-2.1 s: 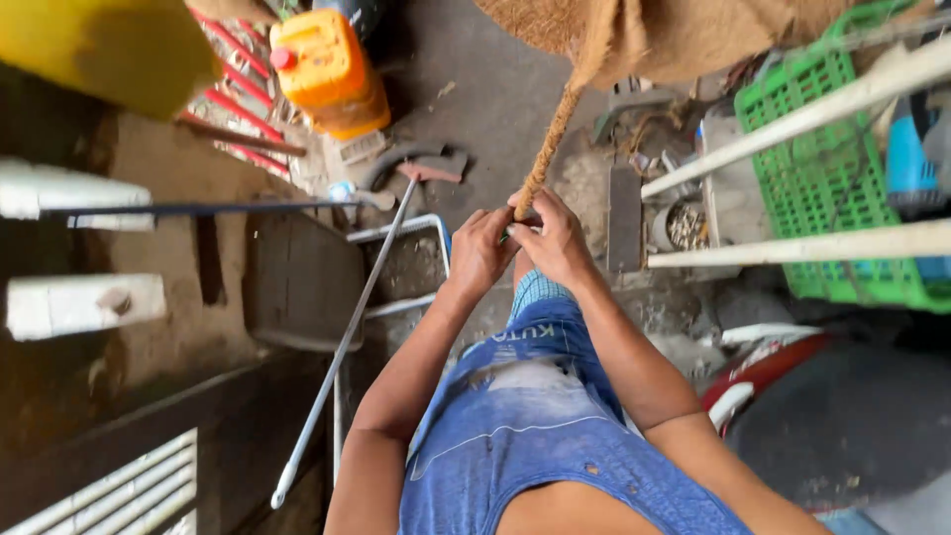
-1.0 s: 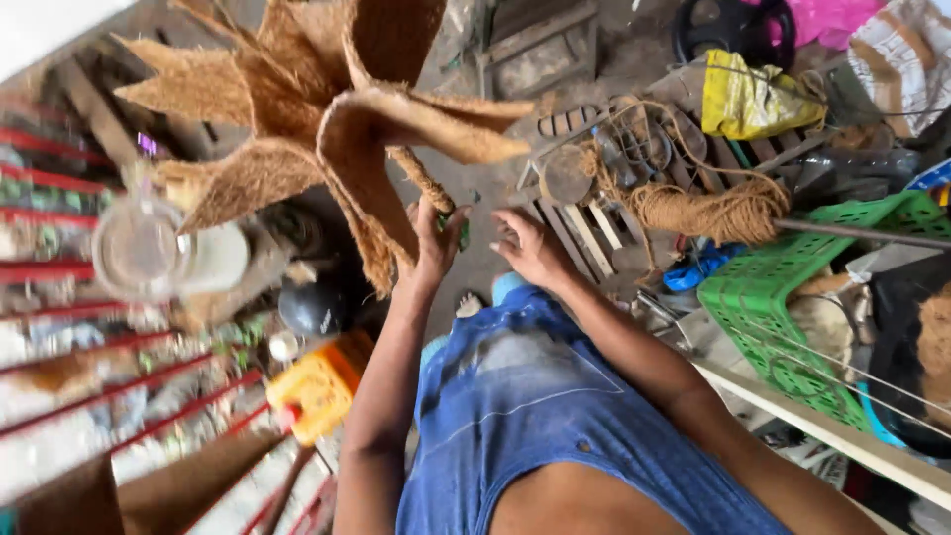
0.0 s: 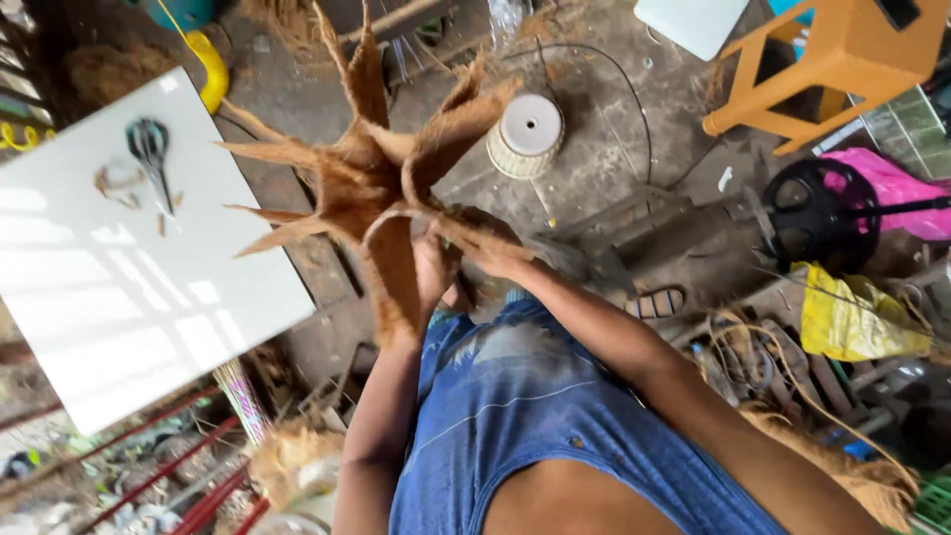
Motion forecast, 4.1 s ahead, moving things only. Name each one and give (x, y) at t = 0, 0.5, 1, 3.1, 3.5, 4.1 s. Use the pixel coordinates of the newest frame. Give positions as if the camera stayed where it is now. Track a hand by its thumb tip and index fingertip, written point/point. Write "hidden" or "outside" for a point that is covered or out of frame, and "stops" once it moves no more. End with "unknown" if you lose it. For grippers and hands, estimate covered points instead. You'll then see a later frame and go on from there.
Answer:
coconut fiber flower with stem in green bottle: (379, 178) (358, 41) outside outside outside outside
left hand: (467, 240)/(449, 230) (404, 34)/(387, 17) outside outside outside outside
right hand: (459, 236)/(455, 220) (405, 68)/(404, 37) outside outside outside outside

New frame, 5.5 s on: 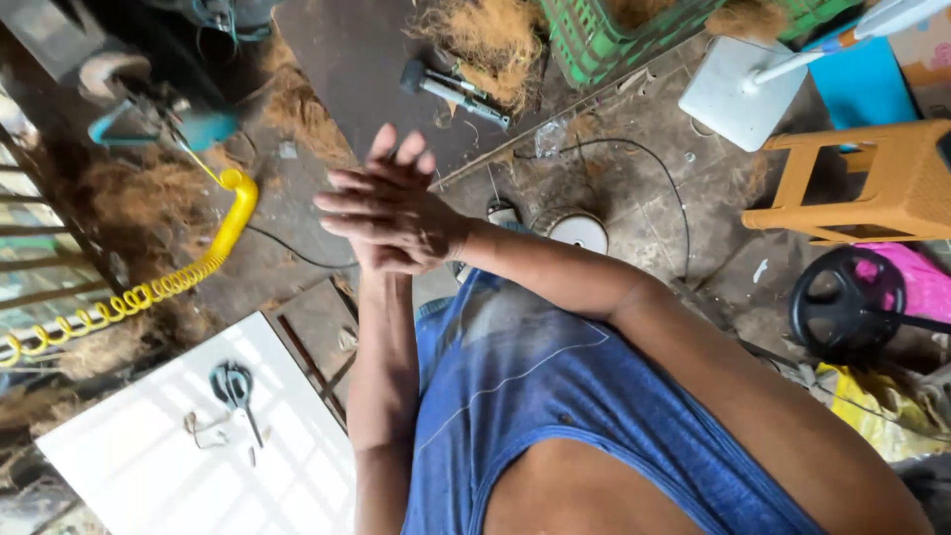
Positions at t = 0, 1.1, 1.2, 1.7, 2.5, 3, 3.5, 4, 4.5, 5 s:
clump of loose coconut fiber: (490, 42) (490, 33) (493, 36) outside (399, 283) (381, 457) (354, 465) stops
scissors with teal and black handles: (236, 395) hidden hidden hidden hidden (252, 393) (271, 364) (248, 366) (283, 404) (305, 357)
short piece of brown twine: (201, 431) (201, 431) (201, 431) (201, 431) (201, 431) (201, 431) (201, 431) (201, 431) (223, 413) (246, 395)
left hand: (335, 182)/(376, 130) (517, 224)/(520, 225) (518, 219)/(521, 222) (463, 109)/(457, 118) (377, 304)/(365, 311) (357, 492)/(361, 495) (339, 503)/(347, 505) (345, 494)/(350, 497) stops
right hand: (374, 271)/(323, 223) (486, 17)/outside (486, 24)/outside outside (363, 240)/(351, 237) (232, 392)/(214, 412) (263, 392)/(253, 407) (255, 408)/(229, 409) (264, 446)/(259, 456) (289, 408)/(271, 416)

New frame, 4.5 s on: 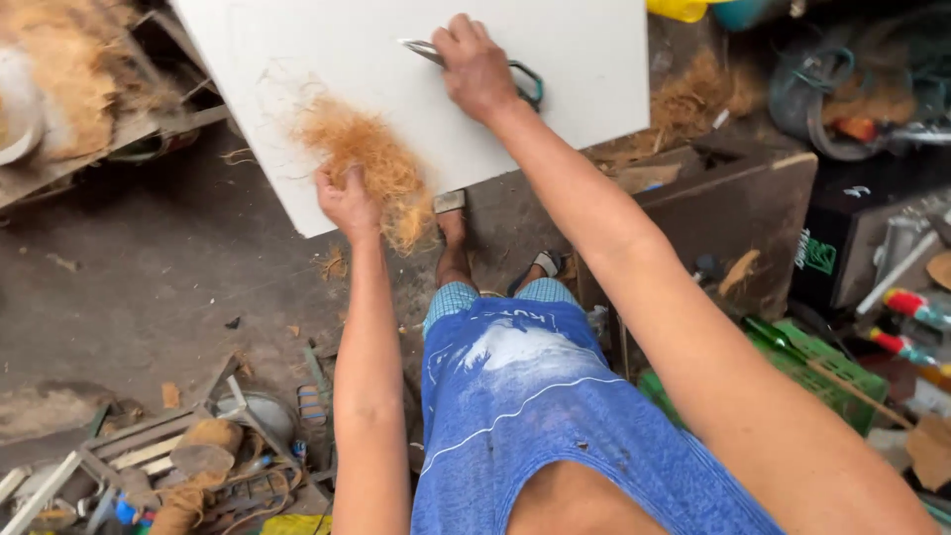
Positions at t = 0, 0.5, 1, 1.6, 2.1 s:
clump of loose coconut fiber: (369, 160) (371, 164) (357, 163) (514, 171) (401, 145)
scissors with teal and black handles: (478, 68) (552, 149) (586, 161) (677, 265) hidden
short piece of brown twine: (567, 74) (591, 113) (611, 146) (707, 245) hidden
left hand: (354, 162)/(346, 170) (352, 162)/(342, 160) (340, 163)/(326, 155) (511, 163)/(533, 142) (429, 135)/(410, 128)
right hand: (456, 59)/(448, 50) (515, 134)/(518, 113) (577, 145)/(573, 144) (688, 252)/(694, 245) (732, 214)/(754, 201)

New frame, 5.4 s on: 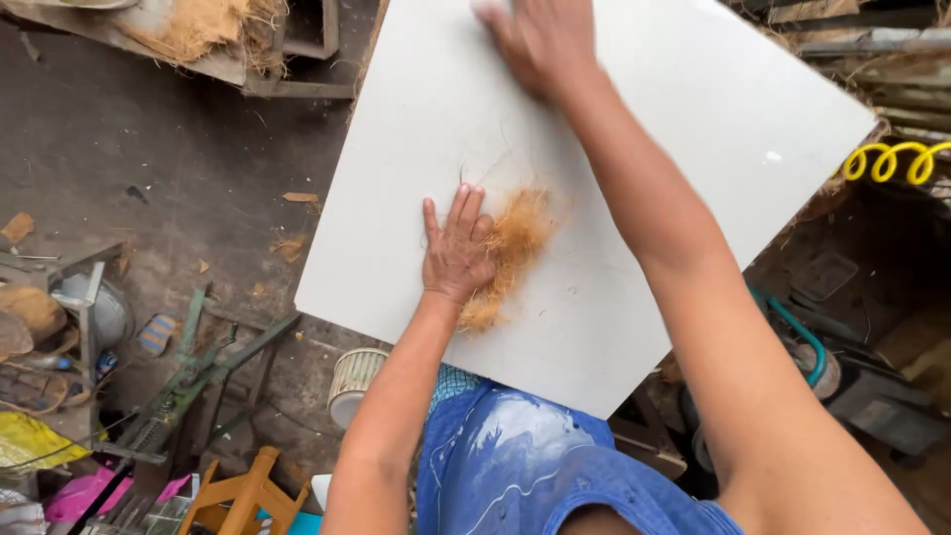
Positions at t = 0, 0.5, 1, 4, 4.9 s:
left hand: (496, 233)/(490, 213) (495, 239)/(489, 214) (493, 238)/(492, 211) (504, 239)/(498, 204) (512, 245)/(491, 206)
right hand: (490, 36)/outside (679, 91)/(733, 37) unknown

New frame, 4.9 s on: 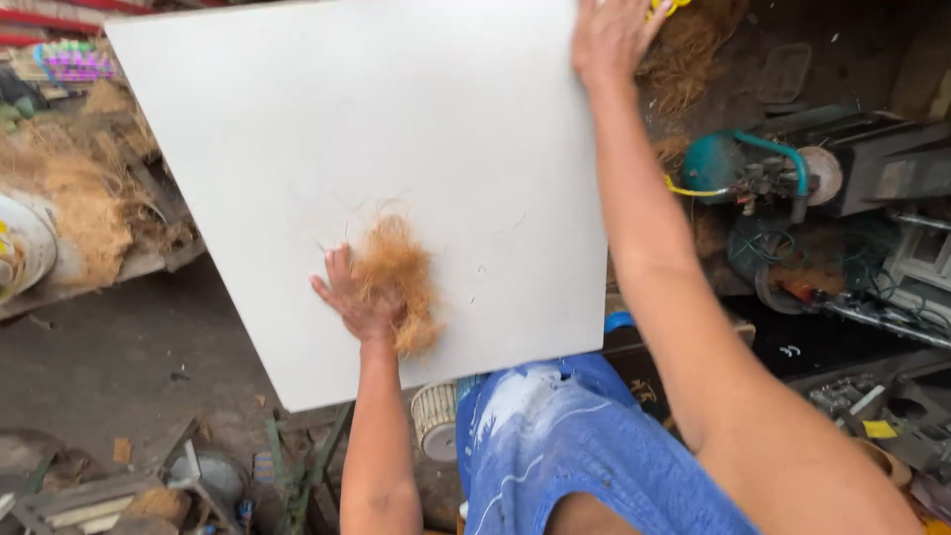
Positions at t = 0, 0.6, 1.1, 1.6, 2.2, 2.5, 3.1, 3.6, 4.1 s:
clump of loose coconut fiber: (398, 282) (408, 301) (394, 306) (395, 284) (403, 285) (406, 328) (328, 320) (406, 290) (455, 95)
left hand: (386, 271)/(346, 253) (391, 284)/(366, 272) (373, 281)/(365, 266) (376, 276)/(362, 271) (385, 279)/(369, 266) (396, 278)/(371, 247) (292, 356)/(289, 334) (425, 309)/(429, 293) (342, 267)/(287, 239)
right hand: outside (256, 288)/(210, 249) (234, 272)/(198, 230) (595, 126)/(619, 89) (468, 39)/(485, 40) (158, 209)/(132, 133) (369, 185)/(388, 158) (414, 301)/(408, 275) (433, 67)/(442, 71)

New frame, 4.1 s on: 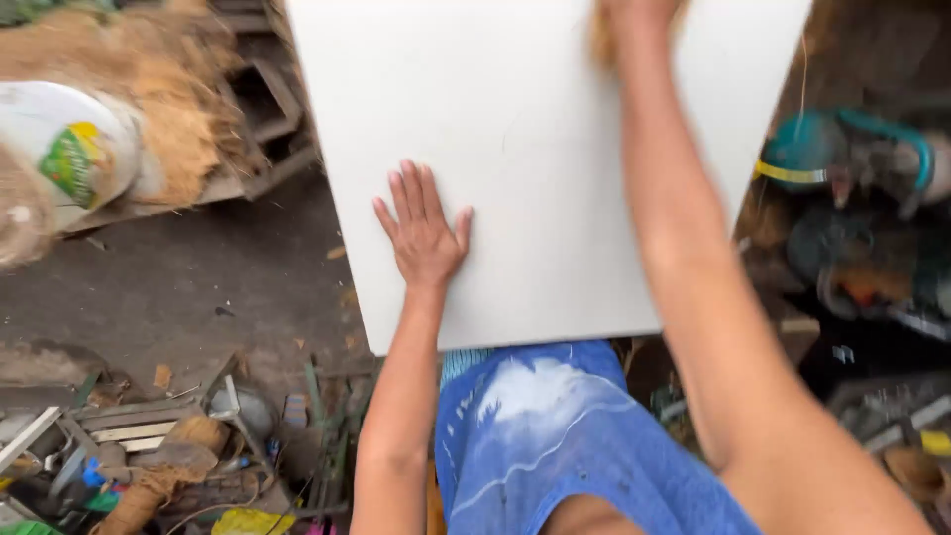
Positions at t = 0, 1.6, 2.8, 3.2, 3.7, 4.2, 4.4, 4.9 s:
clump of loose coconut fiber: (624, 27) (761, 237) (590, 291) (598, 278) (609, 291) (623, 302) (625, 304) (597, 309)
left hand: (470, 206)/(424, 167) (465, 227)/(435, 188) (538, 299)/(527, 309) (528, 287)/(511, 275) (551, 300)/(546, 305) (581, 308)/(558, 305) (569, 319)/(551, 303) (601, 318)/(577, 292)
right hand: outside (823, 198)/(831, 187) (661, 267)/(666, 274) (669, 267)/(672, 257) (671, 275)/(672, 281) (656, 298)/(657, 287) (671, 291)/(677, 291) (618, 314)/(617, 304)

